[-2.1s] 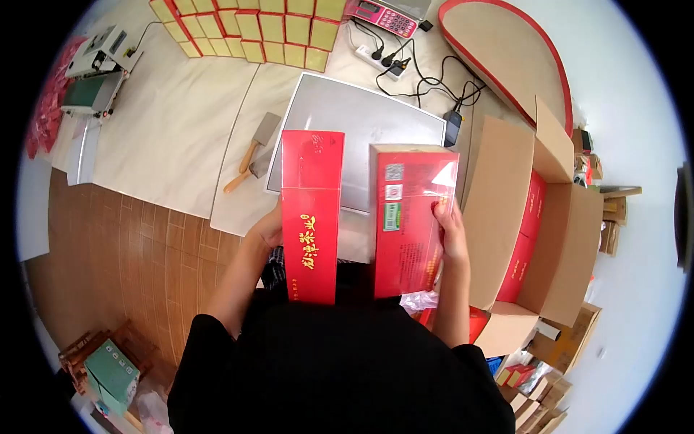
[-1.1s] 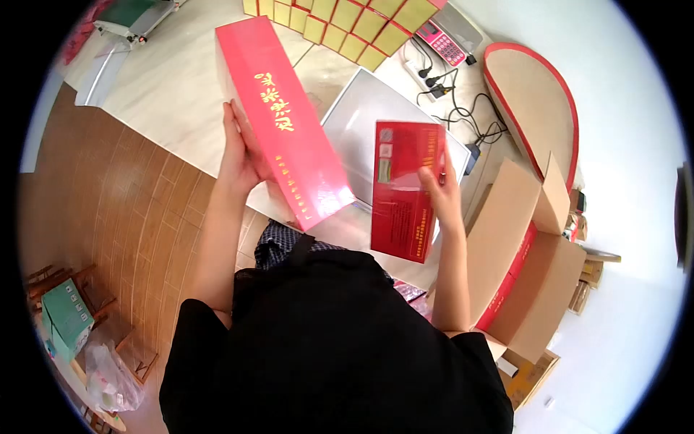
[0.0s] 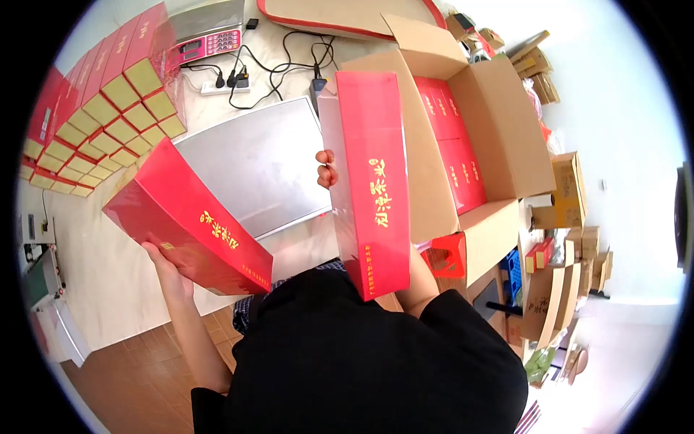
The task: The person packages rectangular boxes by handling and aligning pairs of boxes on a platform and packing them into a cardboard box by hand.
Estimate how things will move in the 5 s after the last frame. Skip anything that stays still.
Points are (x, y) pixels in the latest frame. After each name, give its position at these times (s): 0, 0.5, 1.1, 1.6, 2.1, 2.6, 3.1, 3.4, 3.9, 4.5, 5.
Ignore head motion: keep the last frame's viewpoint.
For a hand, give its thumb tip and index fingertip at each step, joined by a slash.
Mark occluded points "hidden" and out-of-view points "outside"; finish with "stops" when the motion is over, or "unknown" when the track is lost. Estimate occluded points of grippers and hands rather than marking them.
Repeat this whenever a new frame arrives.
red tea box with gold lettering: (371, 184) (369, 148) (256, 201) (246, 196) (222, 162) (242, 172) (316, 191) (367, 158) (375, 146) (295, 168) (260, 175)
red tea box with gold lettering: (190, 226) (186, 245) (204, 307) (241, 298) (265, 267) stops
left hand: (141, 242)/(154, 224) (152, 270)/(156, 249) (203, 321)/(173, 317) (263, 300)/(233, 276) (280, 271)/(268, 243) (288, 278)/(279, 250) (289, 279)/(287, 255) (292, 275)/(295, 247) (302, 266)/(292, 243) (262, 277)/(257, 267) (239, 271)/(232, 260)
right hand: (357, 147)/(335, 147) (355, 123)/(330, 123) (230, 187)/(222, 175) (269, 221)/(234, 177) (238, 184)/(208, 155) (256, 194)/(224, 159) (353, 173)/(313, 176) (387, 151)/(338, 150) (381, 141)/(342, 141) (289, 192)/(286, 149) (270, 163)/(257, 159)

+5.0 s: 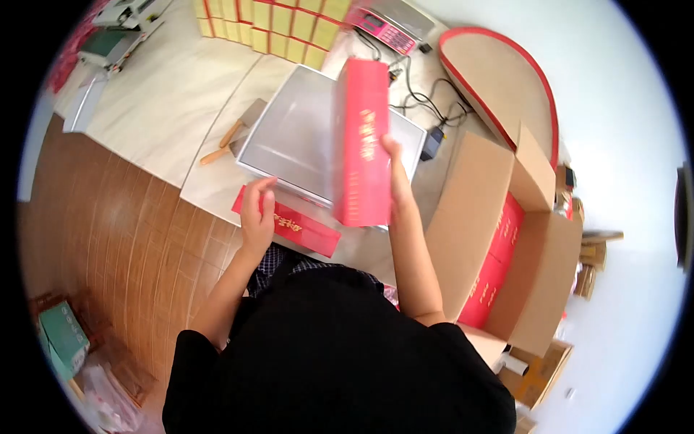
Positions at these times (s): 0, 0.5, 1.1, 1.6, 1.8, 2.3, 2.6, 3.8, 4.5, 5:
red tea box with gold lettering: (363, 143) (389, 183) (345, 153) (333, 176) (333, 154) (343, 105) (350, 149) (369, 269) (405, 288) (443, 232)
left hand: (274, 192)/(277, 180) (376, 164)/(358, 140) (341, 178)/(296, 140) (244, 193)/(223, 180) (228, 209)/(216, 197) (225, 220)/(223, 211) (232, 214)/(230, 203) (242, 204)/(258, 194) (371, 283)/(386, 252) (444, 259)/(436, 224)
right hand: (382, 140)/(370, 131) (421, 186)/(393, 170) (335, 203)/(383, 141) (329, 200)/(329, 151) (329, 174)/(328, 129) (332, 117)/(340, 80) (344, 176)/(347, 132) (367, 270)/(331, 234) (431, 334)/(425, 293) (433, 274)/(504, 270)

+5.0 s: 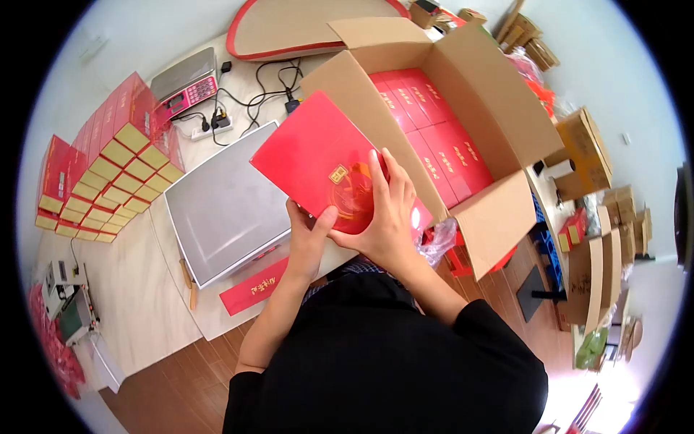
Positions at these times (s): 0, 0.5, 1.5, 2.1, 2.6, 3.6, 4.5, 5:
red tea box with gold lettering: (338, 174) (287, 144) (449, 92) (439, 82) stops
red tea box with gold lettering: (260, 286) (260, 286) (260, 286) (260, 286) (266, 285) (229, 234) (224, 213) (251, 252)
left hand: (329, 205)/(308, 185) (293, 163)/(269, 159) (276, 229)/(276, 224) (283, 269)/(265, 254) (275, 296)/(259, 271) (237, 297)/(242, 292) (244, 330)/(247, 322) (222, 318)/(226, 305)
right hand: (335, 224)/(377, 155) (357, 201)/(346, 179) (440, 76)/(459, 67) (412, 82)/(411, 73) (365, 150)/(359, 138) (252, 249)/(211, 230) (249, 227)/(211, 214) (253, 225)/(238, 243)

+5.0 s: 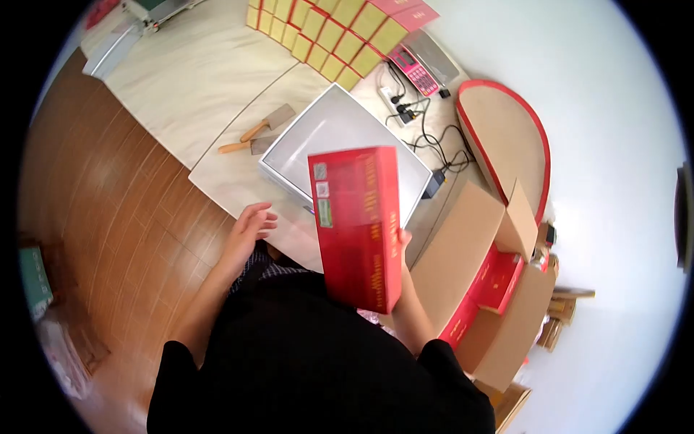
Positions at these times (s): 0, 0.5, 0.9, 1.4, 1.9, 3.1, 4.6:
red tea box with gold lettering: (358, 228) (382, 229) (387, 238) (376, 193) (357, 164) (389, 253) (370, 174)
left hand: (263, 213)/(272, 208) (358, 212)/(358, 201) (376, 217)/(365, 202) (358, 183)/(343, 163) (343, 182)/(319, 151) (368, 202)/(377, 179) (373, 185)/(345, 131)
right hand: (397, 230)/(360, 211) (385, 241)/(350, 221) (390, 248)/(368, 229) (432, 238)/(420, 226) (339, 204)/(386, 153) (358, 265)/(401, 244) (367, 215)/(406, 197)

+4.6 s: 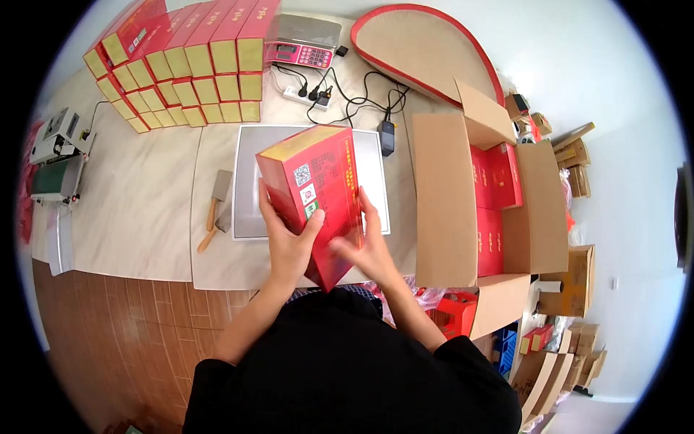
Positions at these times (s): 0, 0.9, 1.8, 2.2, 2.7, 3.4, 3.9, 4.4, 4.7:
red tea box with gold lettering: (314, 201) (305, 195) (316, 185) (375, 229) (444, 225) (447, 237) (517, 184) (504, 173) (505, 171)
left hand: (322, 212)/(269, 182) (260, 287)/(261, 281) (272, 321)/(272, 311) (303, 281)/(304, 267) (445, 261)/(416, 222) (446, 220)/(430, 170) (371, 176)/(379, 176) (334, 196)/(340, 192) (339, 196)/(343, 194)
right hand: (338, 233)/(360, 190) (313, 220)/(289, 183) (316, 210)/(300, 173) (406, 216)/(369, 208) (460, 220)/(435, 212) (511, 221)/(493, 188) (542, 207)/(544, 204) (500, 191)/(514, 195) (498, 191)/(512, 194)

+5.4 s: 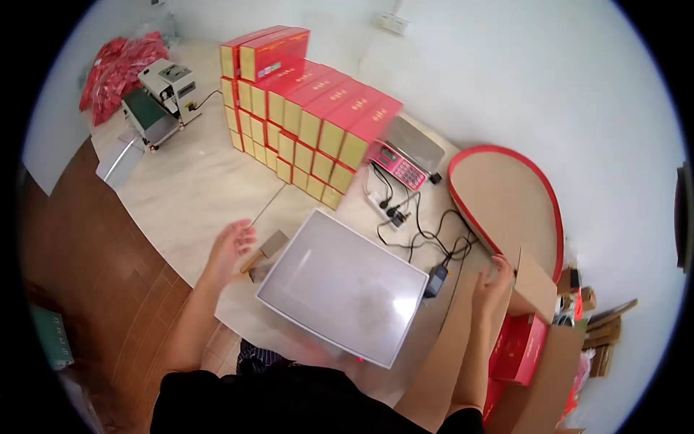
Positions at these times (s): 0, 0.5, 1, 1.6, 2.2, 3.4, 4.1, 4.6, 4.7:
pair of red tea boxes: (265, 52) (265, 52) (268, 58) (280, 85) (349, 272) (349, 299) (357, 301) (381, 307) (371, 301)
left hand: (239, 224)/(250, 223) (186, 76)/(197, 75) (240, 41)/(253, 49) (234, 109)/(258, 107) (326, 308)/(314, 282) (314, 263)/(310, 258) (320, 265)/(324, 275) (338, 272)/(341, 282) (326, 266)/(330, 275)
right hand: (489, 267)/(496, 259) (322, 79)/(325, 78) (291, 43)/(296, 51) (276, 42)/(289, 54) (374, 256)/(365, 243) (424, 302)/(415, 292) (418, 306)/(415, 297) (443, 306)/(437, 298) (433, 301)/(425, 294)

